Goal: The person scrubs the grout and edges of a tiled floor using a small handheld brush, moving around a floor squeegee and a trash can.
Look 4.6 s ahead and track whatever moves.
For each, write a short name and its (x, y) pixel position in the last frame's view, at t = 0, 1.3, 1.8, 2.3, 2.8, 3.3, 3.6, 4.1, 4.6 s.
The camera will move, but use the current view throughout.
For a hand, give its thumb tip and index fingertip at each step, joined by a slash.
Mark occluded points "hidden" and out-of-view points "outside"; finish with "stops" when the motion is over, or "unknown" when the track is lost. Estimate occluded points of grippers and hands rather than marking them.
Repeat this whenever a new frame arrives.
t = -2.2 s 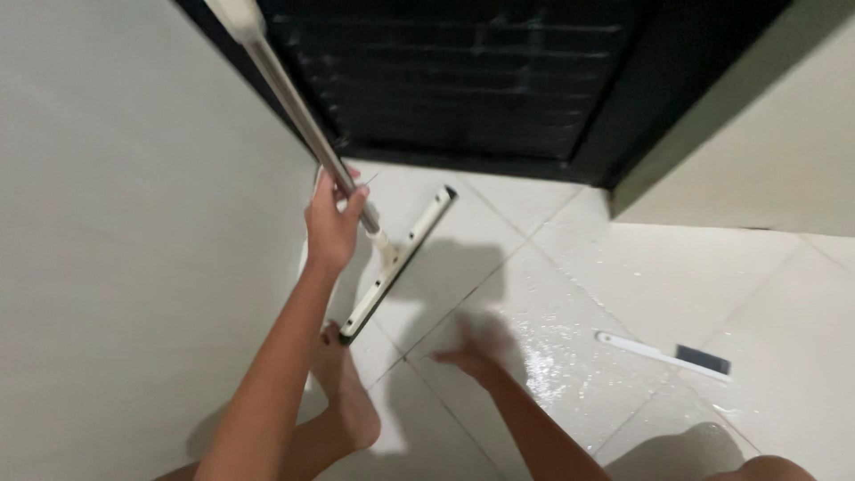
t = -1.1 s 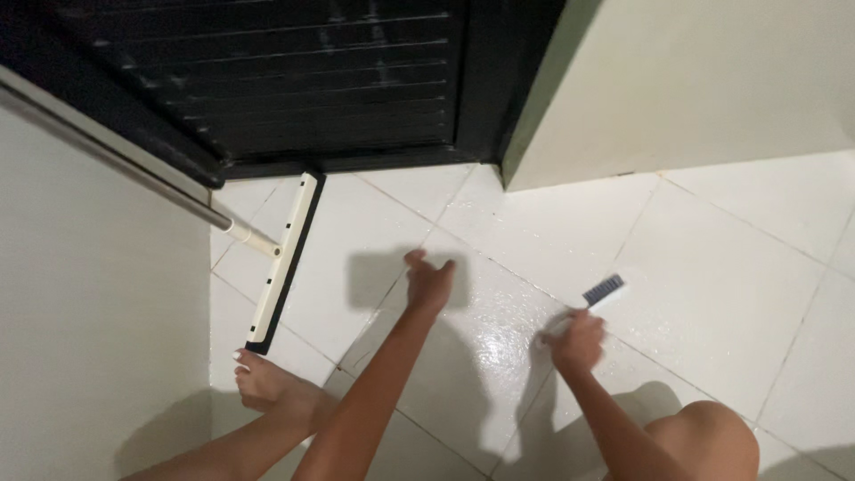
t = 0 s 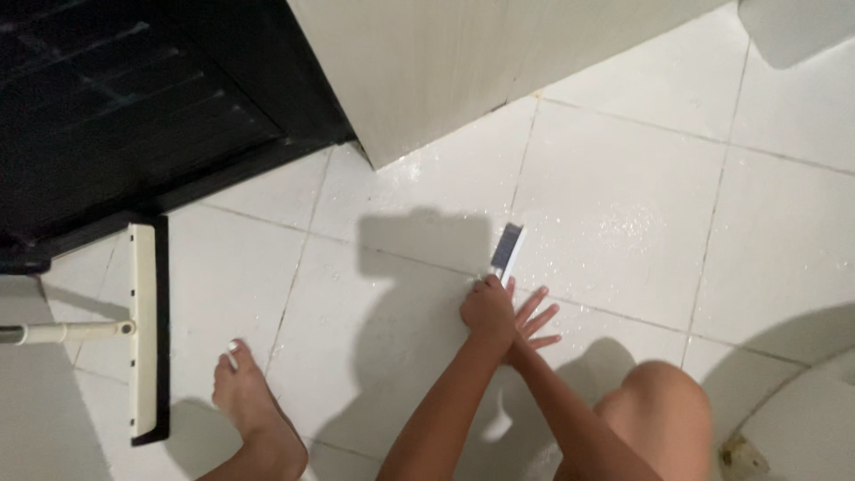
white scrub brush with dark bristles: (498, 274) (390, 178) (436, 159) (441, 157) (478, 138) (404, 178) (407, 216) (490, 209) (574, 260)
left hand: (503, 286)/(487, 283) (394, 182)/(384, 182) (442, 164)/(424, 182) (451, 160)/(430, 170) (484, 141)/(466, 158) (413, 185)/(397, 205) (418, 217)/(409, 242) (488, 200)/(486, 193) (549, 263)/(572, 239)
right hand: (457, 345)/(509, 280) (453, 302)/(499, 225) (453, 273)/(504, 198) (450, 263)/(503, 185) (451, 254)/(506, 181) (452, 249)/(508, 184) (491, 259)/(517, 215) (569, 263)/(589, 240) (586, 261)/(609, 245)

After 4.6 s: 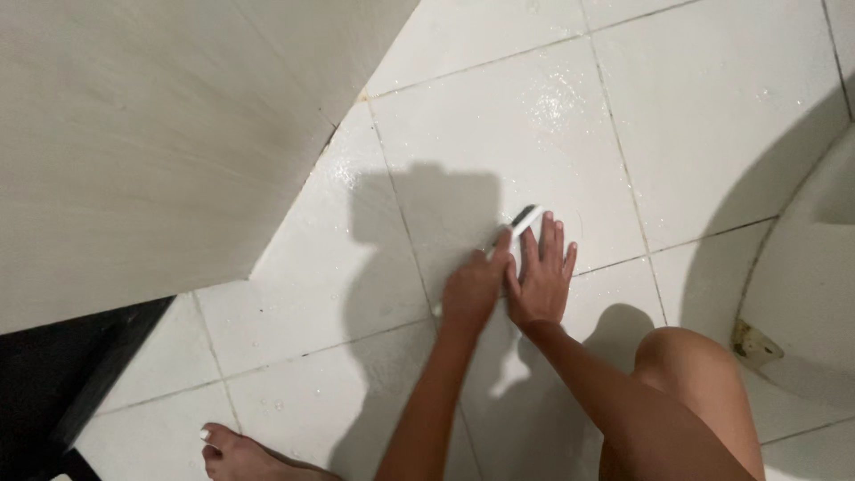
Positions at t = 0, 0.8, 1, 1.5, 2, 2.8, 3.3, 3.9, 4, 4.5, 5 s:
white scrub brush with dark bristles: (500, 250) (392, 185) (362, 207) (536, 248) (525, 196) (517, 181) (478, 159) (478, 149) (529, 158) (487, 126) (553, 131)
left hand: (479, 261)/(488, 226) (390, 202)/(394, 210) (372, 215)/(360, 211) (525, 254)/(534, 222) (528, 213)/(513, 210) (523, 184)/(511, 191) (476, 163)/(468, 173) (475, 156)/(467, 159) (532, 162)/(518, 170) (490, 130)/(475, 146) (551, 127)/(537, 150)
right hand: (508, 254)/(524, 221) (514, 250)/(542, 215) (513, 248)/(544, 215) (579, 278)/(634, 279) (568, 271)/(620, 267) (583, 243)/(627, 228) (577, 235)/(623, 218) (565, 228)/(610, 204) (562, 225)/(609, 202) (555, 213)/(598, 182) (557, 186)/(600, 156)

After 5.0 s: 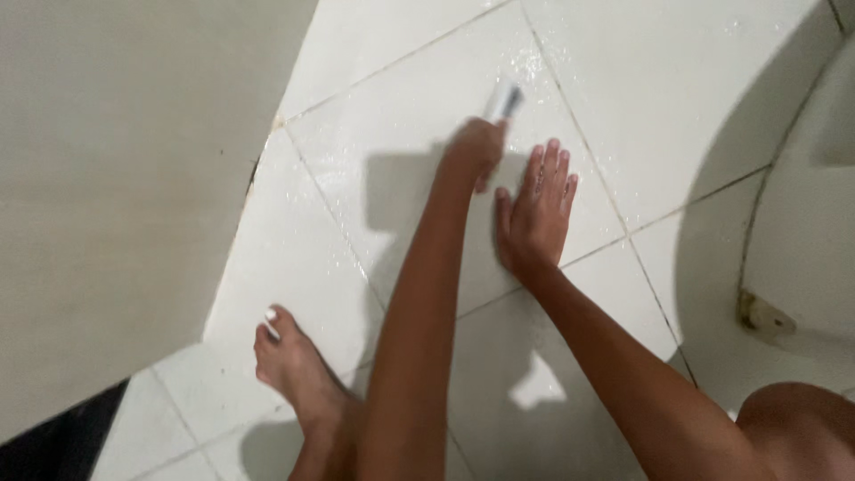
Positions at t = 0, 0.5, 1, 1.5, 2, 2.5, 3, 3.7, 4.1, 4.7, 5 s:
white scrub brush with dark bristles: (493, 127) (397, 105) (459, 115) (480, 229) (474, 259) (343, 92) (336, 40) (314, 1) outside outside (320, 6)
left hand: (489, 123)/(481, 150) (398, 128)/(380, 121) (463, 118)/(455, 132) (479, 233)/(470, 243) (478, 262)/(468, 270) (356, 107)/(335, 96) (328, 50)/(321, 39) (321, 37)/(311, 14) (344, 17)/outside outside (322, 70)/(305, 10)
right hand: (501, 192)/(541, 150) (494, 178)/(536, 132) (497, 173)/(539, 130) (501, 224)/(535, 182) (496, 252)/(537, 212) (488, 199)/(536, 164) (488, 146)/(528, 109) (491, 127)/(520, 92) (407, 46)/(410, 1) (384, 22)/outside (385, 23)/outside

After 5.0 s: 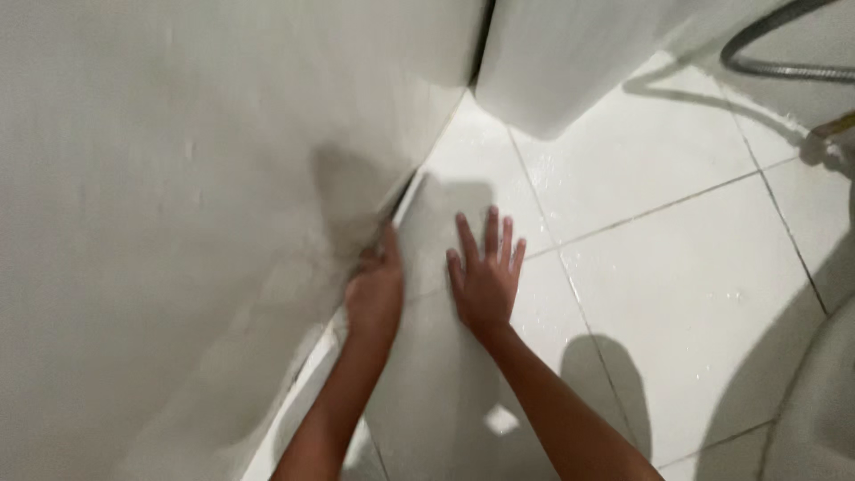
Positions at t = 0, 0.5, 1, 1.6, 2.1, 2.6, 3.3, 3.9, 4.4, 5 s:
white scrub brush with dark bristles: (393, 224) (396, 242) (366, 273) (437, 160) (445, 179) (432, 192) (458, 269) (392, 296) (392, 335) (372, 343)
left hand: (383, 275)/(380, 228) (398, 287)/(386, 242) (353, 307)/(352, 270) (432, 190)/(423, 159) (431, 202)/(428, 174) (441, 229)/(434, 199) (441, 294)/(442, 250) (382, 332)/(379, 288) (349, 376)/(366, 326) (343, 382)/(358, 334)
right hand: (451, 255)/(463, 218) (429, 294)/(445, 256) (475, 288)/(491, 252) (465, 302)/(490, 254) (457, 298)/(515, 237) (452, 303)/(519, 239) (449, 296)/(532, 238) (444, 316)/(529, 262) (431, 322)/(514, 268) (427, 324)/(506, 267)

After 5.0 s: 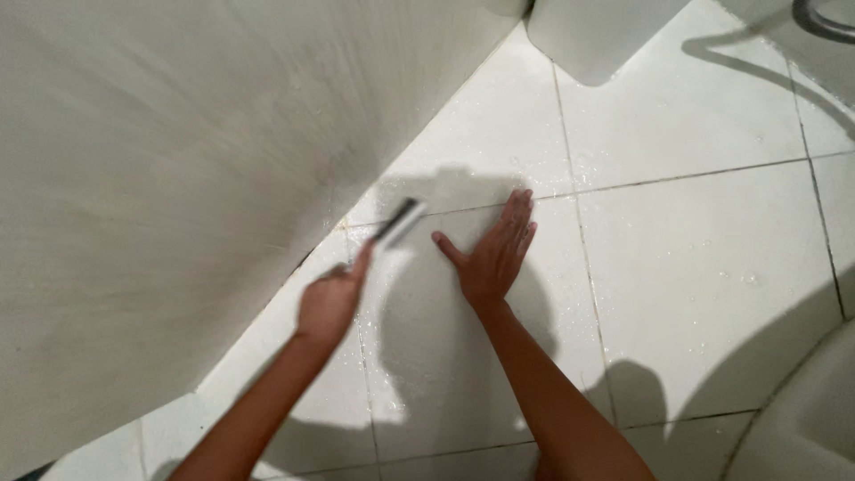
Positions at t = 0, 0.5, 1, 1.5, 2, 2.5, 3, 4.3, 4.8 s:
white scrub brush with dark bristles: (377, 244) (522, 185) (503, 197) (530, 245) (519, 168) (536, 179) (578, 210) (584, 227) (540, 217)
left hand: (343, 274)/(366, 231) (510, 185)/(500, 172) (504, 207)/(495, 191) (509, 239)/(501, 233) (513, 158)/(494, 165) (548, 204)/(529, 195) (598, 222)/(571, 221) (598, 223)/(583, 239) (542, 226)/(510, 233)
right hand: (432, 235)/(519, 195) (525, 235)/(589, 228) (529, 240)/(589, 238) (532, 243)/(588, 236) (529, 235)/(586, 232) (524, 233)/(581, 221) (509, 241)/(557, 224) (514, 243)/(551, 224) (531, 229)/(557, 221)

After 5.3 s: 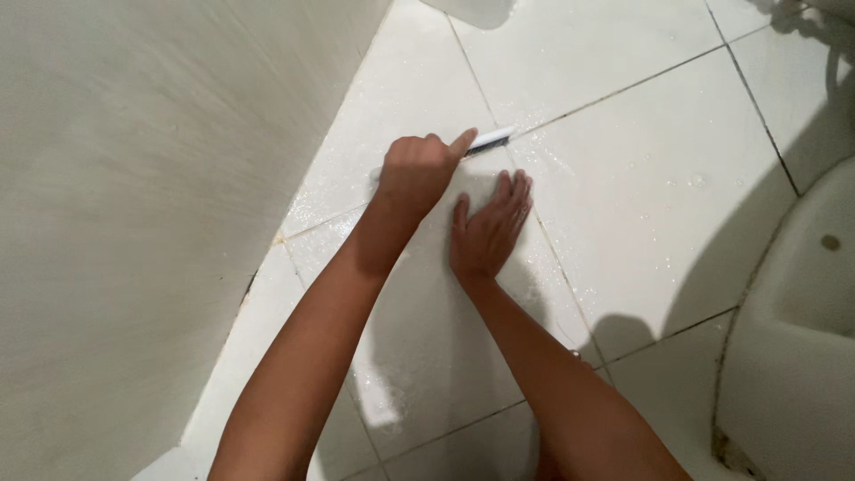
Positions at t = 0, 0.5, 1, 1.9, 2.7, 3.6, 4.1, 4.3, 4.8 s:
white scrub brush with dark bristles: (457, 151) (424, 178) (353, 206) (235, 279) (280, 249) (276, 324) (294, 361) (263, 287) (321, 358)
left hand: (448, 143)/(468, 128) (405, 189)/(440, 159) (332, 219)/(376, 180) (220, 299)/(250, 251) (273, 267)/(281, 217) (264, 339)/(261, 294) (277, 374)/(279, 335) (268, 313)/(254, 275) (313, 381)/(308, 343)
right hand: (464, 194)/(509, 174) (464, 195)/(507, 175) (449, 197)/(482, 170) (299, 266)/(282, 236) (336, 252)/(337, 209) (311, 272)/(291, 254) (316, 276)/(296, 258) (317, 275)/(295, 256) (319, 275)/(304, 252)

